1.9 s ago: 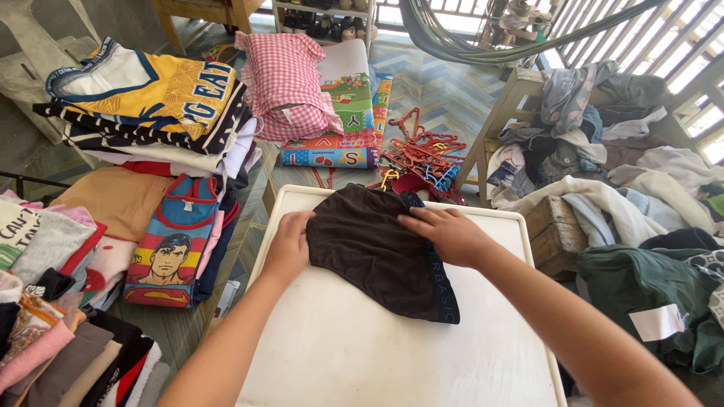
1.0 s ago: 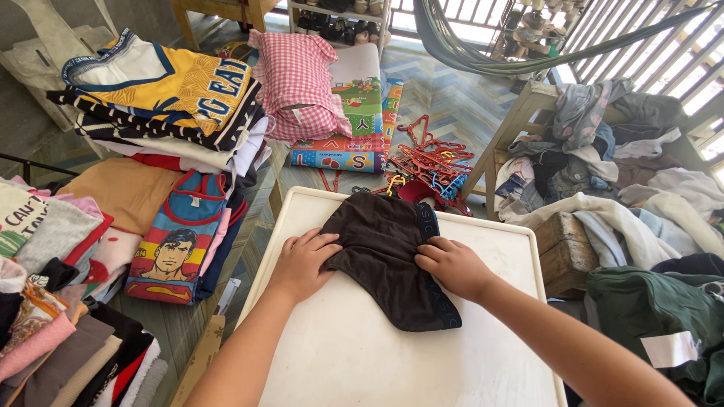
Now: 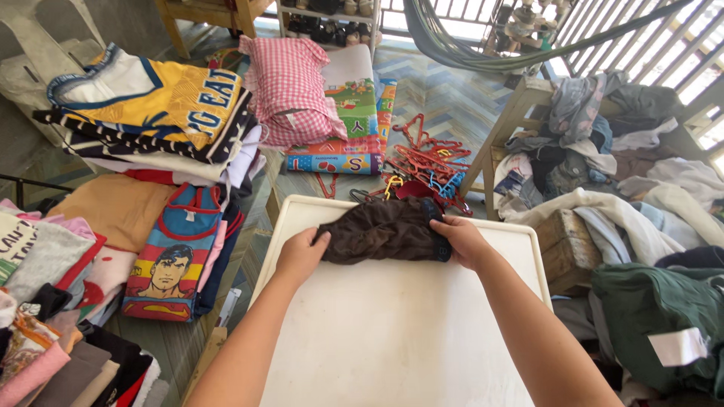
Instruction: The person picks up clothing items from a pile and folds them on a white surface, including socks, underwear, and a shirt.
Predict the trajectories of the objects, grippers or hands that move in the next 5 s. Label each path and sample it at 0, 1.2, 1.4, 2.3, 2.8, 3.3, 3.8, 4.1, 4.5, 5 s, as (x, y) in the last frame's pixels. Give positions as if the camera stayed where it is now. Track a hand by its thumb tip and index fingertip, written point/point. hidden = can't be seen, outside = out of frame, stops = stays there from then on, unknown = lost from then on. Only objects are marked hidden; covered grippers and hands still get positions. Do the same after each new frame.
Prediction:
dark brown briefs with blue-lettered waistband: (382, 232) (379, 241) (375, 242) (367, 244) (369, 282) (391, 273) (367, 292) (357, 297) (334, 191) outside
left hand: (328, 233)/(317, 244) (346, 251)/(337, 249) (339, 241)/(331, 243) (397, 288)/(394, 248) (403, 333)/(407, 299) (387, 236)/(375, 225) (375, 301)/(355, 255) (354, 254)/(345, 215) (294, 113)/(313, 89) outside
right hand: (431, 218)/(426, 224) (421, 249)/(422, 238) (420, 245)/(421, 230) (466, 230)/(454, 223) (450, 233)/(443, 227) (442, 225)/(439, 227) (390, 253)/(405, 253) (391, 252)/(386, 235) (366, 125)/(378, 17) outside

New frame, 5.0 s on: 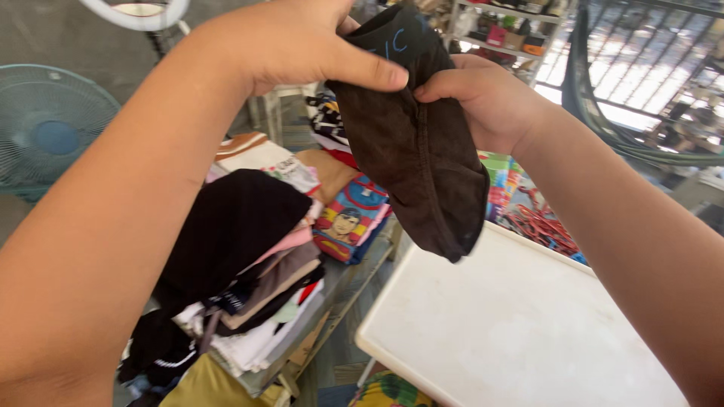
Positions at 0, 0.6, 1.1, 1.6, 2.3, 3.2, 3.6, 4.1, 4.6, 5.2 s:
dark brown briefs with blue-lettered waistband: (416, 141) (270, 144) (271, 221) (304, 168) hidden hidden hidden hidden hidden hidden
left hand: (392, 84)/(395, 12) (119, 117)/(101, 81) (152, 261)/(116, 215) (303, 231)/(284, 178) (668, 371)/(711, 350) outside outside outside outside (600, 187)/(616, 189)
right hand: (425, 90)/(396, 79) (323, 156)/(299, 147) (291, 162)/(292, 162) (284, 129)/(290, 108) (708, 318)/(696, 276) outside outside unknown

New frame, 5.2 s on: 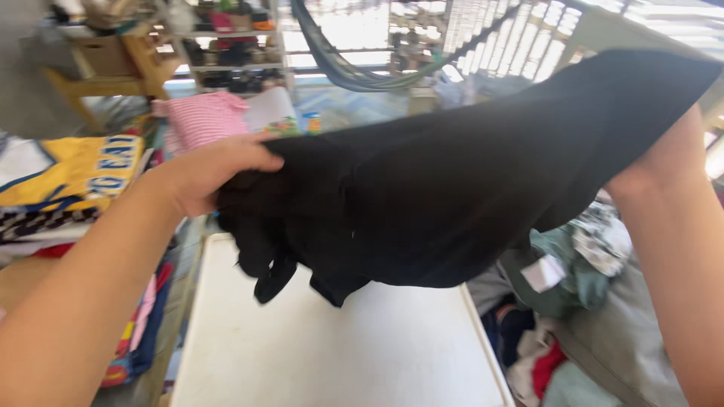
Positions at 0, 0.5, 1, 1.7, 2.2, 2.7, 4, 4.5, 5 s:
black shirt: (441, 192) (311, 298) (327, 297) (325, 285) (331, 281) (326, 274) (315, 280) (323, 276) (329, 256)
left hand: (275, 165)/(298, 156) (197, 213)/(214, 220) (233, 275)/(223, 266) (252, 238)/(243, 219) (286, 230)/(287, 225) (280, 220)/(288, 218) (287, 221)/(307, 222) (305, 213)/(310, 213) (278, 226)/(266, 223)
right hand: (649, 63)/(619, 78) (409, 147)/(412, 150) (276, 266)/(269, 241) (309, 221)/(325, 215) (325, 220)/(324, 220) (314, 229)/(295, 230) (329, 207)/(312, 210) (334, 188)/(335, 197) (389, 170)/(390, 169)

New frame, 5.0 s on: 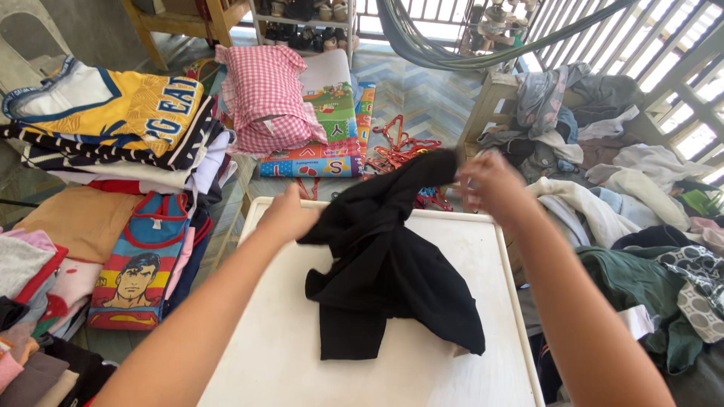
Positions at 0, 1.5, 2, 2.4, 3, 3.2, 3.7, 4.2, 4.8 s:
black shirt: (387, 260) (381, 287) (367, 266) (368, 267) (363, 275) (359, 272) (342, 307) (335, 313) (338, 275)
left hand: (326, 208)/(314, 202) (323, 279)/(334, 276) (308, 241)/(301, 245) (348, 238)/(315, 250) (314, 217)/(352, 231) (316, 224)/(336, 221) (335, 208)/(359, 226) (329, 240)/(336, 223) (269, 206)/(297, 216)
right hand: (468, 166)/(468, 164) (420, 218)/(423, 210) (432, 303)/(431, 305) (350, 246)/(357, 226) (446, 194)/(427, 190) (430, 210)/(421, 205) (364, 255)/(360, 238) (354, 279)/(364, 280) (463, 224)/(464, 233)

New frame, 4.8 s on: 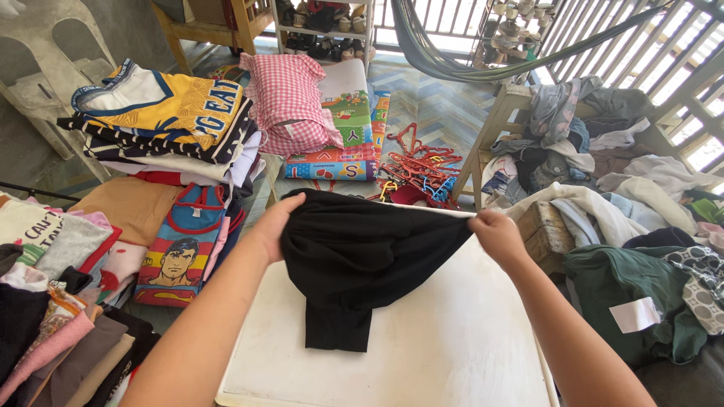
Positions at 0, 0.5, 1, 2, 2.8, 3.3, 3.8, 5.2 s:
black shirt: (362, 258) (373, 259) (368, 257) (393, 273) (391, 281) (389, 272) (399, 271) (403, 274)
left hand: (304, 193)/(327, 203) (380, 179)/(416, 192) (301, 191)/(310, 191) (297, 289)/(285, 295) (347, 178)/(358, 175) (320, 162)/(327, 152) (352, 195)/(348, 191) (333, 174)/(338, 191)
right hand: (475, 216)/(476, 224) (378, 241)/(368, 232) (458, 190)/(450, 179) (502, 299)/(511, 301) (347, 216)/(343, 213) (371, 216)/(382, 199) (411, 157)/(393, 163) (393, 192)/(393, 195)

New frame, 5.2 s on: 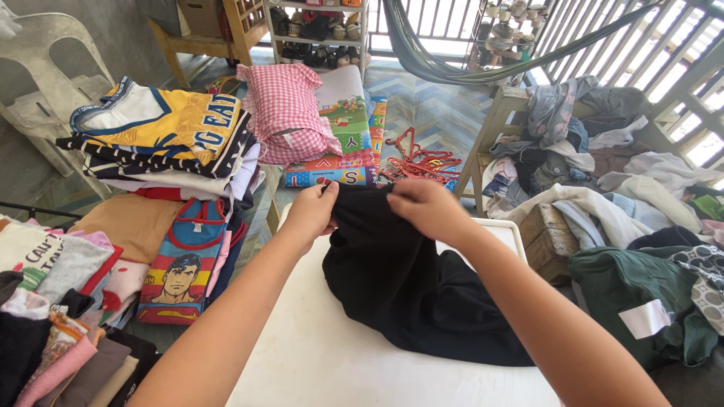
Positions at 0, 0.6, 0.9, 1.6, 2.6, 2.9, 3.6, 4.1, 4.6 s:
black shirt: (407, 283) (404, 279) (402, 278) (406, 296) (405, 222) (437, 187) (414, 207) (400, 175) (406, 298)
left hand: (334, 184)/(340, 201) (358, 173)/(343, 143) (342, 177)/(338, 157) (321, 256)/(332, 233) (294, 144)/(282, 132) (283, 117)/(273, 91) (266, 76)/(257, 81) (263, 114)/(280, 105) outside
right hand: (395, 201)/(395, 203) (388, 214)/(393, 213) (390, 213)/(389, 199) (397, 202)/(393, 192) (571, 125)/(572, 101) (629, 69)/(638, 51) (593, 87)/(592, 81) (645, 128)/(639, 125) (559, 384)/(548, 379)

